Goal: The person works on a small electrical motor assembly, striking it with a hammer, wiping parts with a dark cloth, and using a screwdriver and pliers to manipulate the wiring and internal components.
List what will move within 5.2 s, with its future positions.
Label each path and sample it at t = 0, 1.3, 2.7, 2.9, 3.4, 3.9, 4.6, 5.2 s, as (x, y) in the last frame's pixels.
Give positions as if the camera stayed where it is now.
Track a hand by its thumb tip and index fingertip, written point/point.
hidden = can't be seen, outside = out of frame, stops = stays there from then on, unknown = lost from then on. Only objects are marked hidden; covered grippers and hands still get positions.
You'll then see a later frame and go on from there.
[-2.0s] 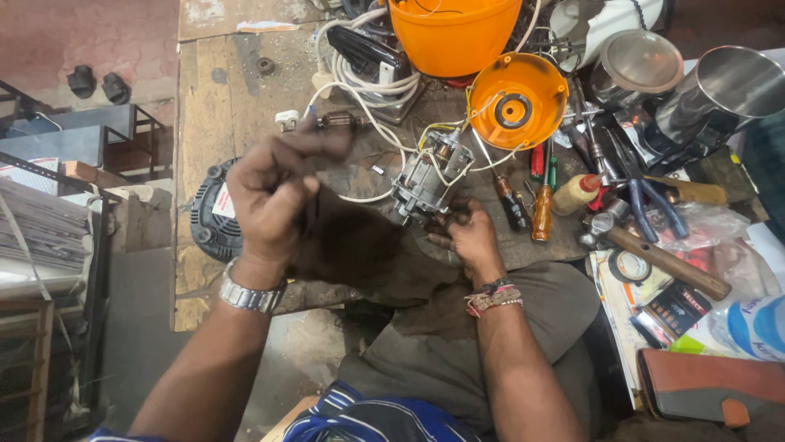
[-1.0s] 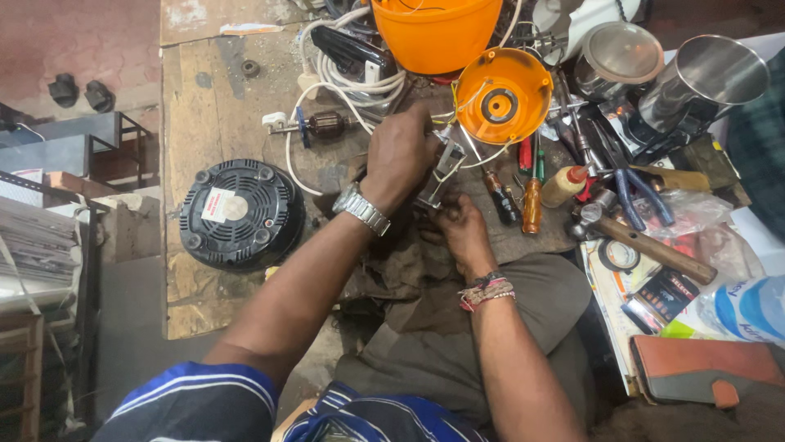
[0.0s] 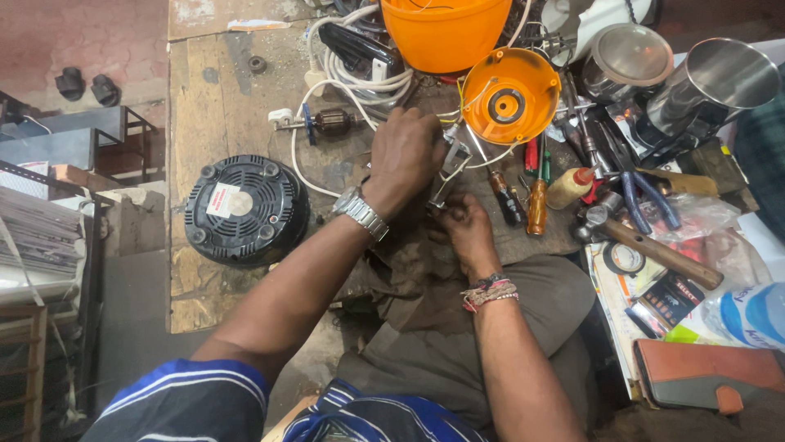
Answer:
left hand: (436, 140)/(432, 137) (441, 165)/(424, 142) (449, 198)/(434, 135) (444, 202)/(434, 136) (441, 205)/(431, 137) stops

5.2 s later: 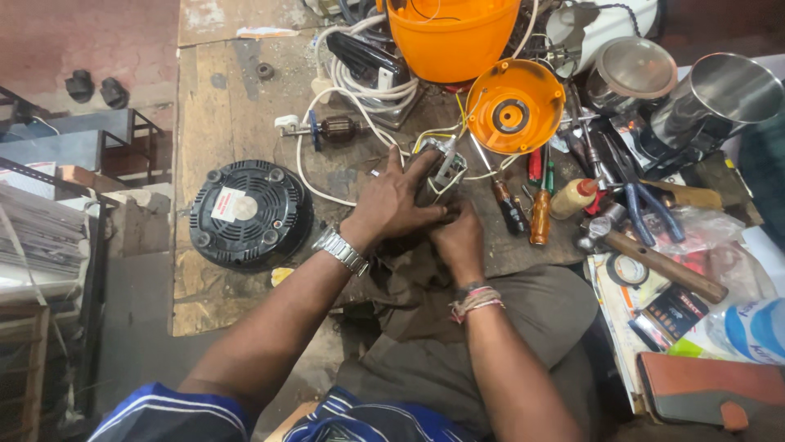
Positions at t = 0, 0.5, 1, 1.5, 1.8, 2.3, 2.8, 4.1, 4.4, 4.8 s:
small electric motor assembly: (442, 169) (442, 169) (443, 167) (424, 181) (424, 179) (434, 167) stops
left hand: (440, 215)/(433, 148) (439, 213)/(430, 145) (441, 208)/(428, 148) (344, 200)/(352, 181) (399, 216)/(357, 147) (446, 196)/(384, 119) (451, 201)/(386, 118) (453, 200)/(394, 115) (451, 201)/(397, 117) (444, 203)/(403, 115)
right hand: (434, 223)/(447, 207) (428, 221)/(442, 206) (438, 225)/(443, 207) (437, 222)/(442, 206) (437, 220)/(442, 205) (439, 217)/(446, 199) (436, 220)/(442, 202) (435, 221)/(441, 205) (443, 222)/(443, 205) (459, 219)/(463, 213)

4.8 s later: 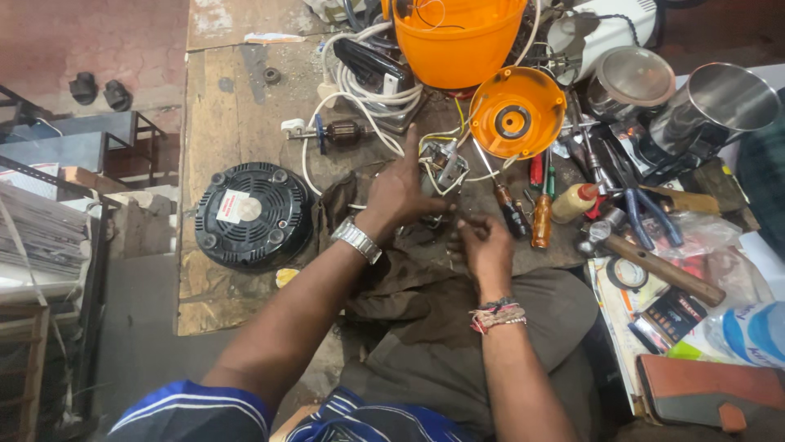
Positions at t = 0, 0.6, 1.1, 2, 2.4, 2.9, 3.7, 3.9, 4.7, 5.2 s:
small electric motor assembly: (442, 174) (447, 178) (453, 176) (456, 184) stops
black-handled long screwdriver: (504, 199) (504, 199) (504, 199) (504, 199) (505, 198) (511, 199) (608, 150) (608, 149) (598, 144) (598, 142)
left hand: (447, 210)/(408, 123) (445, 219)/(425, 126) (447, 214)/(430, 121) (436, 228)/(454, 134) stops
right hand: (460, 226)/(464, 220) (606, 305)/(634, 288) (598, 218)/(613, 199) (515, 176)/(518, 174) (516, 235)/(541, 219) (521, 227)/(547, 210) (629, 137)/(715, 102) (630, 132)/(706, 107) (616, 122)/(688, 99) (617, 118)/(687, 100)

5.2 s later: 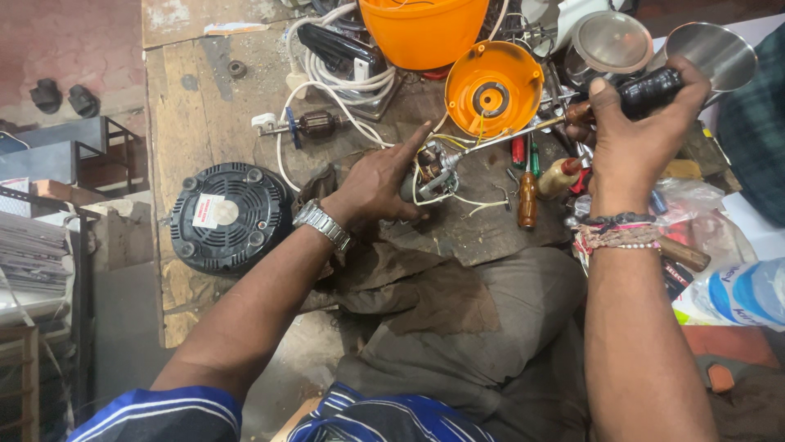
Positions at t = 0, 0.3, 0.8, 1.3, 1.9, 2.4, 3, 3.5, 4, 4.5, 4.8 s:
black-handled long screwdriver: (574, 114) (572, 112) (569, 104) (570, 108) (574, 142) (477, 204) stops
right hand: (592, 88)/(661, 63) (592, 87)/(655, 57) (603, 86)/(648, 39) (600, 86)/(646, 48) (591, 129)/(643, 110) (487, 232)/(490, 214) (480, 165)/(487, 142) (480, 165)/(490, 139) (457, 151)/(460, 153) (458, 150)/(460, 157) (480, 169)/(498, 157)

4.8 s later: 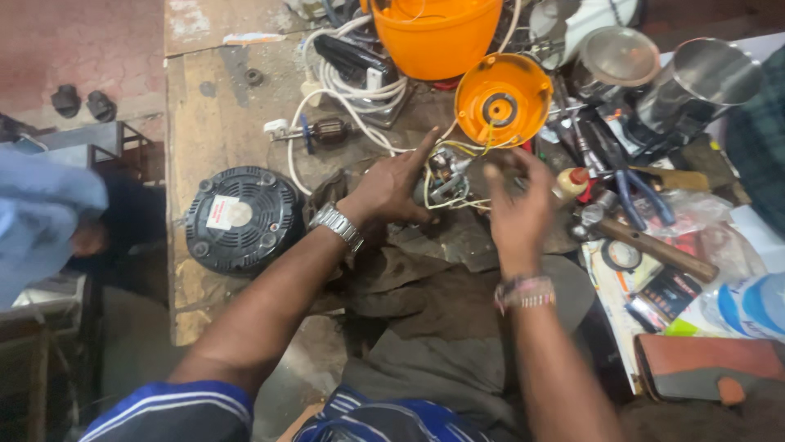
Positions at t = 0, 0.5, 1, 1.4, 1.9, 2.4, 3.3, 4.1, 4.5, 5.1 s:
blue-handled pliers: (626, 177) (626, 177) (626, 177) (626, 177) (626, 177) (626, 177) (626, 177) (622, 174) (623, 167) (516, 210)
left hand: (428, 219)/(434, 122) (432, 222)/(439, 126) (435, 220)/(433, 122) (459, 188)/(410, 117) (455, 191)/(409, 112) (454, 194)/(412, 114) (454, 202)/(415, 113) (437, 215)/(420, 118) (436, 215)/(420, 118) (423, 227)/(430, 130)
right hand: (485, 173)/(504, 160) (455, 253)/(465, 235) (450, 257)/(457, 239) (434, 248)/(445, 223) (423, 249)/(440, 236) (417, 252)/(437, 231) (415, 254)/(425, 242) (618, 209)/(642, 198) (625, 186)/(650, 184) (537, 246)/(524, 222)

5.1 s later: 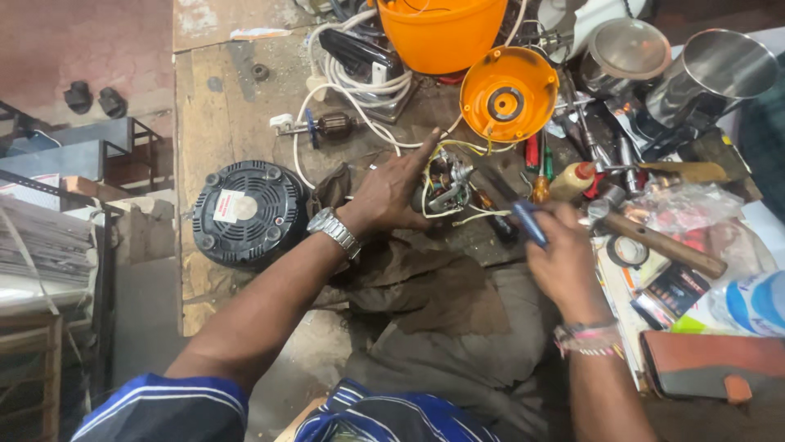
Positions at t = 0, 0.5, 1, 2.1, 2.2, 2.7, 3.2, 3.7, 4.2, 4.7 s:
small electric motor assembly: (444, 187) (441, 189) (441, 189) (440, 185) (440, 182) (436, 174) (434, 172) stops
blue-handled pliers: (518, 209) (498, 198) (493, 198) (513, 226) (543, 251) (651, 190) (630, 165) stops
left hand: (424, 227)/(429, 129) (422, 227)/(428, 129) (423, 227)/(427, 128) (428, 225)/(418, 125) (428, 223)/(417, 123) (432, 213)/(408, 119) (448, 204)/(402, 118) (451, 193)/(396, 118) (452, 191)/(387, 116) (449, 198)/(389, 119)
right hand: (539, 245)/(526, 220) (512, 232)/(504, 203) (508, 227)/(501, 199) (517, 257)/(523, 233) (535, 275)/(535, 254) (644, 217)/(673, 199) (468, 228)/(475, 218) (467, 233)/(473, 219) (451, 216)/(459, 210) (447, 218)/(454, 205)

